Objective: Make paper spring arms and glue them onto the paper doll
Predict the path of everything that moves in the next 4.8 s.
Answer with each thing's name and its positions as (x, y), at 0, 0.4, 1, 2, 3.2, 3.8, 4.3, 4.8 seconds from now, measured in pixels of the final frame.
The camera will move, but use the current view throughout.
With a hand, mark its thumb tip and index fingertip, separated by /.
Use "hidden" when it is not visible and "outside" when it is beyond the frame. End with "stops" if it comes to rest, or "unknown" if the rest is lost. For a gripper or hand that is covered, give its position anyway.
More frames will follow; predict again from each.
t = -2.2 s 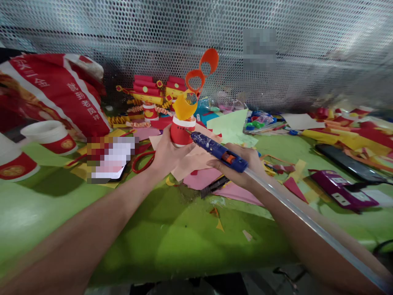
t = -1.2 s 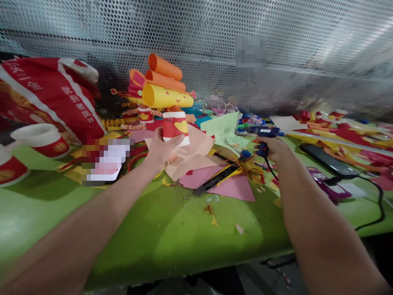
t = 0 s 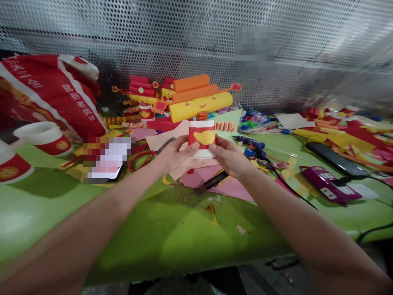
paper cup doll with orange hat: (201, 113) (216, 109) (207, 113) (201, 117) (200, 119) stops
orange paper spring arm: (175, 155) (175, 155) (183, 138) stops
left hand: (198, 143)/(196, 140) (179, 160)/(172, 153) (191, 145)/(187, 138) (189, 139)/(181, 138) (190, 141)/(187, 140) (189, 141)/(182, 136) (192, 139)/(184, 139) (193, 140)/(182, 140)
right hand: (210, 145)/(203, 139) (216, 138)/(214, 133) (210, 146)/(208, 136) (205, 152)/(204, 140) (202, 154)/(202, 142) (202, 153)/(202, 143) (202, 155)/(201, 143) (200, 156)/(198, 145)

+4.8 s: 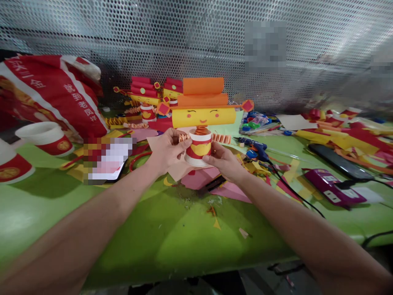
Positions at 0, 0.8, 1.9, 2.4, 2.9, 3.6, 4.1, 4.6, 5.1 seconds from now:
left hand: (195, 141)/(184, 141) (191, 138)/(183, 134) (190, 141)/(182, 135) (189, 140)/(187, 137) (191, 140)/(192, 140) (183, 130)/(192, 133) (191, 133)/(199, 133) (193, 134)/(199, 134) (181, 129)/(178, 136)

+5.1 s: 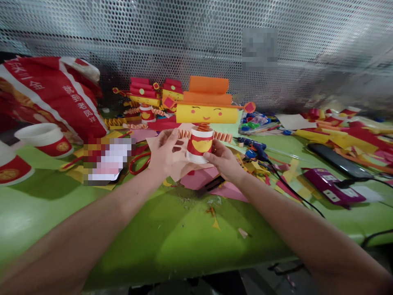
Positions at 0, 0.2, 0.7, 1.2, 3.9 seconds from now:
left hand: (180, 129)/(177, 136) (179, 129)/(177, 136) (174, 125)/(173, 134) (205, 157)/(194, 142) unknown
right hand: (204, 155)/(203, 145) (204, 154)/(204, 145) (205, 153)/(205, 144) (205, 154)/(203, 142) (206, 156)/(198, 152)

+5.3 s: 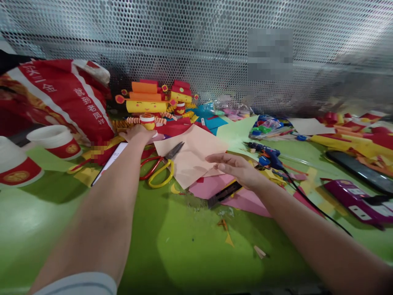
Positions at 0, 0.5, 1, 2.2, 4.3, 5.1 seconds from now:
peach paper piece: (198, 157) (198, 157) (198, 157) (198, 157) hidden (270, 120)
right hand: (215, 166)/(208, 161) (214, 168)/(207, 161) (221, 156)/(223, 155) (209, 175)/(213, 178) unknown

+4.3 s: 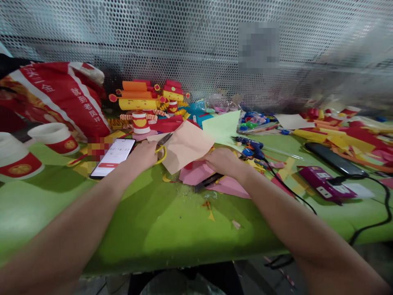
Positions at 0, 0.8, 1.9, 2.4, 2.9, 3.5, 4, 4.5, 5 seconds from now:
peach paper piece: hidden (241, 114) (187, 149) (175, 132) (188, 158) (184, 157) (182, 155) (182, 155) (185, 153)
left hand: (155, 154)/(156, 149) (162, 155)/(158, 153) (175, 157)/(178, 161) (136, 117)/(142, 115) (189, 186)/(188, 189) (186, 180)/(189, 171) (186, 177)/(185, 170) (187, 177)/(184, 171) (189, 178)/(191, 171)

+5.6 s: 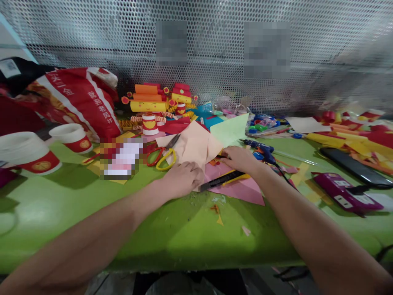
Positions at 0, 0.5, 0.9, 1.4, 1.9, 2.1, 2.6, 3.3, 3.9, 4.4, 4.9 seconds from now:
peach paper piece: (194, 154) (194, 155) (195, 165) (193, 165) (194, 166) (195, 167) (195, 165) (195, 165) (196, 166) (195, 164) (195, 160)
black pen: hidden (238, 143) (209, 156) (207, 164) (206, 158) (207, 160) (208, 164) (209, 153) stops
left hand: (199, 180)/(199, 173) (199, 181)/(196, 175) (200, 159)/(194, 147) (199, 167)/(191, 167) (194, 162)/(188, 162) (198, 165)/(191, 164) (197, 166)/(190, 170) (197, 163)/(190, 162) (200, 163)/(193, 162) (201, 166)/(195, 163) (202, 166)/(195, 166)
right hand: (222, 159)/(222, 158) (235, 139)/(235, 141) (210, 157)/(209, 156) (204, 167)/(202, 164) (210, 160)/(211, 159) (208, 162)/(207, 162) (203, 166)/(211, 166) (206, 155)/(212, 147) (207, 156)/(210, 161) (211, 158)/(214, 163) (212, 158)/(214, 164)

